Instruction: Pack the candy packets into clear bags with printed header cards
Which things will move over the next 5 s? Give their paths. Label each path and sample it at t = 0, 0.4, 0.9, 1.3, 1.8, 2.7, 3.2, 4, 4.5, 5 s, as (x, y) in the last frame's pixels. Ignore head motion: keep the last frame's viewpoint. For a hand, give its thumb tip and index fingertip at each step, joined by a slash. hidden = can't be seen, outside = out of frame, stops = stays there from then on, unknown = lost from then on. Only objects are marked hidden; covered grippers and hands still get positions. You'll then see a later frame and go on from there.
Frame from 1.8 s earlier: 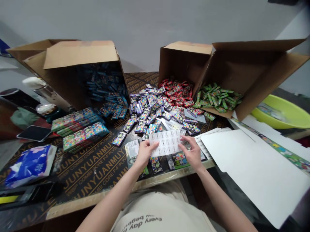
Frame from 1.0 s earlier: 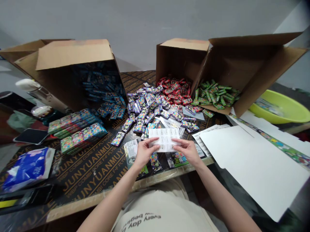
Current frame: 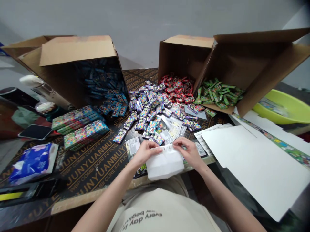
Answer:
white label sheet: (164, 162) (163, 163) (162, 156) (163, 136) (173, 132) (138, 144) stops
candy-filled bag with printed card: (135, 153) (135, 153) (135, 153) (135, 153) (135, 153) (124, 162) (122, 166) (126, 141) (115, 168) (112, 169)
left hand: (164, 151)/(161, 153) (164, 152)/(161, 155) (158, 148)/(156, 150) (155, 133)/(155, 133) (167, 131)/(167, 127) (128, 147)/(131, 146) (131, 147)/(128, 148) (114, 154)/(114, 150) (124, 149)/(125, 147) (121, 150)/(122, 149)
right hand: (176, 146)/(174, 146) (171, 147)/(168, 134) (184, 137)/(191, 123) (194, 132)/(199, 122) (183, 131)/(185, 123) (130, 139)/(133, 118) (128, 142)/(132, 123) (142, 135)/(153, 123) (132, 149)/(129, 132) (122, 142)/(125, 143)

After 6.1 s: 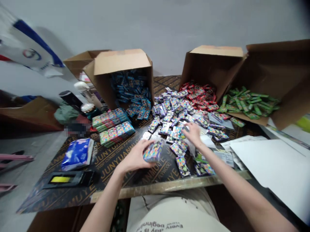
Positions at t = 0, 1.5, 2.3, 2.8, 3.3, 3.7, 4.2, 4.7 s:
candy-filled bag with printed card: (153, 151) (118, 134) (137, 142) (151, 140) (152, 144) (150, 144) (150, 143) (149, 150)
empty clear bag with printed card: (217, 158) (203, 111) (164, 158) stops
left hand: (153, 162)/(154, 142) (121, 140)/(116, 128) (139, 147)/(142, 130) (134, 151)/(125, 140) (135, 155)/(128, 145) (135, 151)/(128, 142) (138, 152)/(127, 142) (142, 149)/(154, 145)
right hand: (181, 131)/(182, 127) (212, 111)/(217, 113) (159, 142)/(160, 130) (168, 142)/(167, 138) (169, 146)/(168, 141) (165, 148)/(166, 142) (165, 150)/(165, 142) (161, 163)/(163, 148)

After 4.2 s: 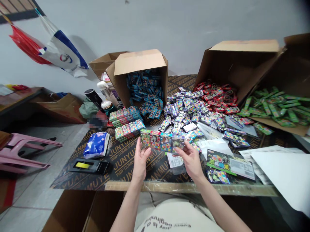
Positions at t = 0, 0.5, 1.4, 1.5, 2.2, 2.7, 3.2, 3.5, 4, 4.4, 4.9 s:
candy-filled bag with printed card: (162, 142) (161, 148) (168, 149) (172, 151) (167, 182) (171, 166) (177, 172) (177, 173) (177, 174) (180, 176) (182, 178)
left hand: (150, 149)/(139, 139) (154, 146)/(165, 144) (178, 159)/(166, 137) (178, 161)/(167, 138) (168, 156)/(180, 165) (179, 172)/(171, 147) (181, 179)/(175, 152) (181, 181)/(175, 153) (181, 183)/(175, 154) (183, 183)/(179, 158) (188, 188)/(182, 159)
right hand: (177, 150)/(177, 143) (172, 163)/(175, 148) (184, 154)/(183, 139) (184, 157)/(179, 141) (182, 157)/(178, 146) (187, 161)/(181, 156) (191, 170)/(185, 163) (191, 173)/(185, 166) (192, 177)/(185, 167) (194, 179)/(186, 168) (194, 177)/(191, 178)

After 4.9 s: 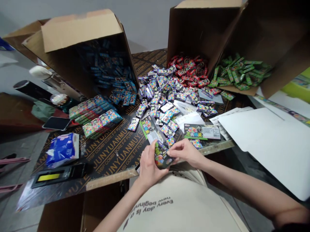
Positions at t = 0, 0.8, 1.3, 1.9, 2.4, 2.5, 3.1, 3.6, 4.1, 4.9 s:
candy-filled bag with printed card: (158, 159) (157, 158) (146, 158) (145, 175) (140, 164) (141, 164) (142, 163) (144, 161) (141, 163) (138, 166)
left hand: (166, 165)/(157, 141) (164, 168)/(158, 140) (152, 172)/(152, 142) (159, 181)/(160, 145) (146, 174)/(147, 144) (147, 173)/(145, 145) (150, 171)/(146, 142) (154, 166)/(150, 138) (154, 168)/(156, 142) (152, 170)/(157, 147)
right hand: (168, 154)/(167, 155) (171, 152)/(171, 153) (171, 144)/(165, 142) (167, 158)/(162, 158) (176, 148)/(174, 149) (178, 156)/(176, 155) (177, 167)/(174, 161) (164, 151)/(159, 147) (160, 153)/(155, 142) (163, 162)/(152, 145)

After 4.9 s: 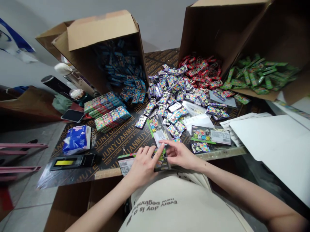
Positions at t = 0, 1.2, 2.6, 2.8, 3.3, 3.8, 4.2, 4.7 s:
candy-filled bag with printed card: (144, 162) (134, 157) (132, 142) (132, 141) (134, 140) (122, 141) (127, 138) (141, 127)
left hand: (156, 167)/(163, 146) (146, 160)/(149, 138) (143, 150)/(148, 124) (142, 147)/(147, 122) (142, 147)/(148, 125) (133, 137)/(145, 124) (141, 143)/(147, 129) (136, 136)/(121, 114)
right hand: (169, 161)/(159, 143) (158, 153)/(156, 149) (155, 137)/(155, 137) (155, 135)/(154, 134) (160, 132)/(161, 133) (158, 129)/(156, 129) (149, 137)/(146, 139) (156, 136)/(153, 136)

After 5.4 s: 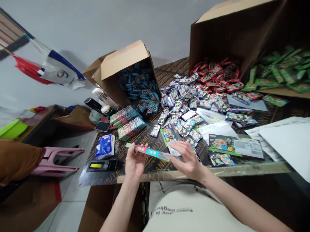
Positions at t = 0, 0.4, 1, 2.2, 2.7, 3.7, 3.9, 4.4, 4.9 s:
candy-filled bag with printed card: (151, 153) (145, 153) (144, 157) (137, 148) (148, 157) (152, 158) (150, 160) (153, 162) (156, 162)
purple candy packet: hidden hidden hidden hidden (182, 136) (174, 140) (174, 148) (175, 156) (176, 155)
left hand: (133, 146)/(137, 145) (127, 150)/(127, 141) (127, 154)/(127, 143) (125, 147)/(127, 147) (147, 164)/(146, 147) (162, 163)/(159, 143) (162, 163)/(158, 143) (165, 170)/(162, 147) (167, 171)/(164, 148)
right hand: (173, 158)/(166, 157) (177, 158)/(168, 149) (170, 173)/(161, 166) (188, 149)/(183, 139) (186, 137)/(172, 127) (176, 151)/(172, 133) (180, 155)/(167, 144) (181, 166)/(167, 149) (181, 166)/(168, 145)

